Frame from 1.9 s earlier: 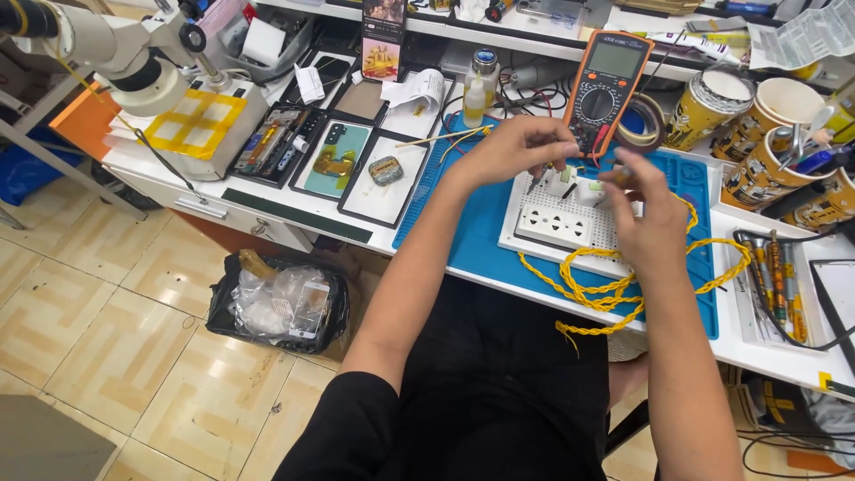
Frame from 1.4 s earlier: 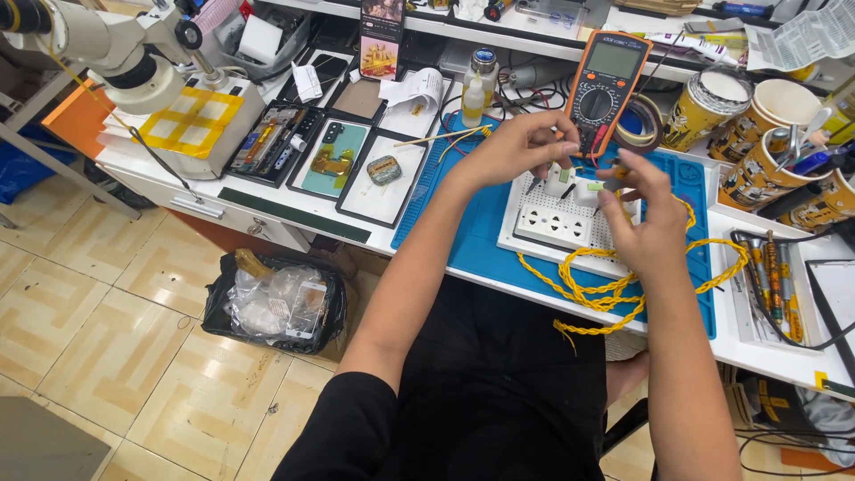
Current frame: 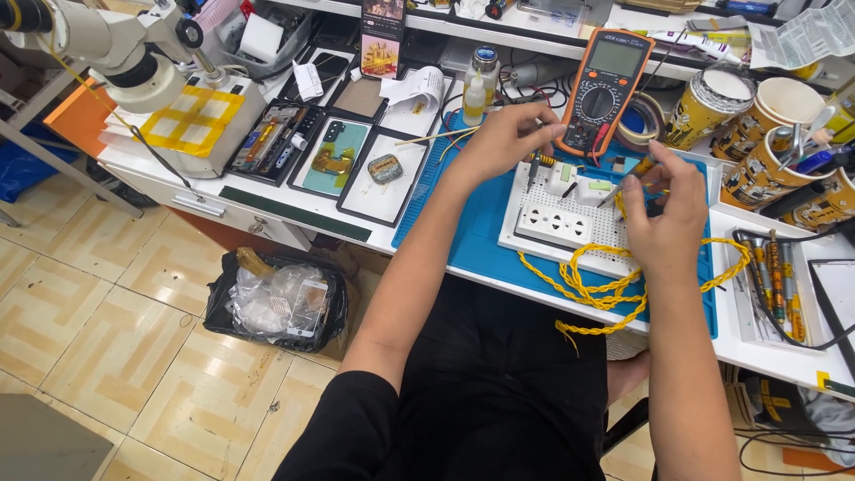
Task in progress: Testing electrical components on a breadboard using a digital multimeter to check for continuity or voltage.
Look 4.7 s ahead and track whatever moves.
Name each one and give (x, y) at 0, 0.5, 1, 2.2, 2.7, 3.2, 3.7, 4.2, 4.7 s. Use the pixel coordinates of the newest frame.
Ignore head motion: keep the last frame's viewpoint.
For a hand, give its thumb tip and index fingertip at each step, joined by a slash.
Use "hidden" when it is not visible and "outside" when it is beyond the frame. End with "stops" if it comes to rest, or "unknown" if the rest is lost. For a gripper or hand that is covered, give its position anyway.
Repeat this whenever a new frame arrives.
yellow-handled screwdriver: (632, 176) (617, 176) (632, 176) (619, 180) (642, 176) (637, 179) (621, 183) (607, 193) (605, 193)
left hand: (564, 130)/(561, 136) (573, 146)/(573, 150) (579, 172)/(587, 171) (565, 128)/(566, 130) (566, 129)/(556, 136) (572, 138)/(575, 135) (574, 142)/(575, 148) (581, 153)/(582, 156) (574, 147)/(580, 142)
right hand: (632, 180)/(653, 146) (613, 191)/(630, 150) (628, 180)/(649, 148) (615, 191)/(624, 156) (636, 179)/(679, 145) (632, 184)/(675, 142) (609, 192)/(634, 153) (593, 203)/(602, 170) (604, 202)/(601, 174)

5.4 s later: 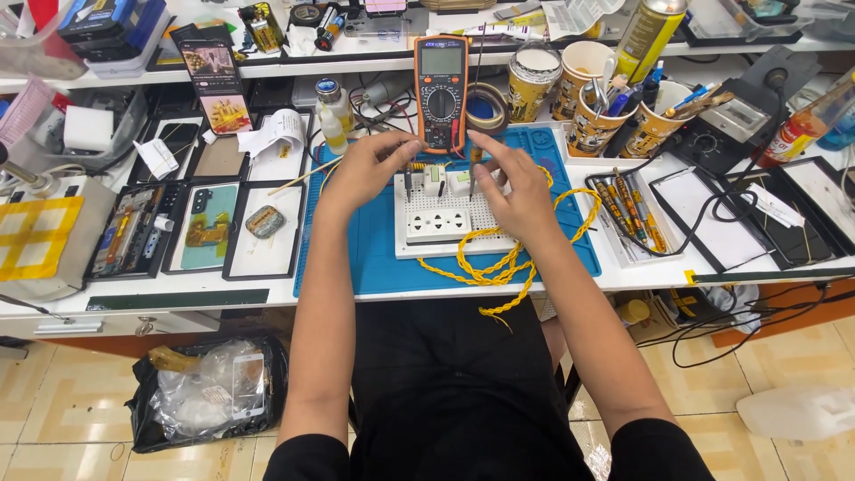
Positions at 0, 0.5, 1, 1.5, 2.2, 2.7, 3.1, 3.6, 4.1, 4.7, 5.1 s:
yellow-handled screwdriver: (474, 163) (467, 176) (461, 184) (459, 184) (453, 183) (452, 184) (453, 183) (475, 172) (483, 168) (474, 171) (474, 170)
left hand: (421, 139)/(424, 139) (416, 138)/(418, 137) (426, 144)/(430, 141) (437, 157)/(441, 151) (413, 131)/(411, 135) (420, 140)/(422, 139) (410, 132)/(411, 134) (414, 138)/(417, 138) (438, 163)/(442, 155) (417, 138)/(419, 136) (438, 162)/(444, 161)
right hand: (482, 171)/(476, 137) (475, 176)/(461, 153) (474, 173)/(469, 182) (471, 176)/(470, 180) (465, 186)/(462, 186) (466, 184)/(462, 185) (451, 208)/(448, 153) (468, 184)/(467, 142) (480, 172)/(478, 140) (471, 177)/(464, 150) (473, 177)/(466, 148)

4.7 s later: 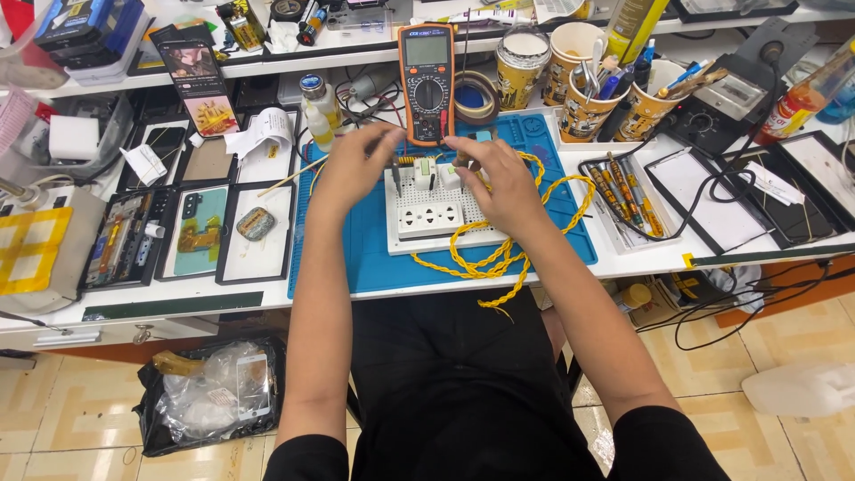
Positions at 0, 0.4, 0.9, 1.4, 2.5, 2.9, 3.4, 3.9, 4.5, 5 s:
left hand: (403, 130)/(405, 128) (425, 154)/(432, 152) (409, 140)/(414, 139) (412, 141)/(416, 142) (415, 153)/(417, 147) (400, 131)/(400, 138) (399, 133)/(398, 139) (411, 140)/(410, 139) (420, 150)/(430, 142) (404, 147)/(418, 149)
right hand: (460, 168)/(451, 140) (461, 168)/(452, 138) (463, 165)/(455, 135) (463, 163)/(467, 130) (465, 159)/(470, 127) (469, 159)/(472, 132) (469, 161)/(472, 134) (464, 163)/(462, 133) (463, 166)/(461, 134) (462, 172)/(455, 136)

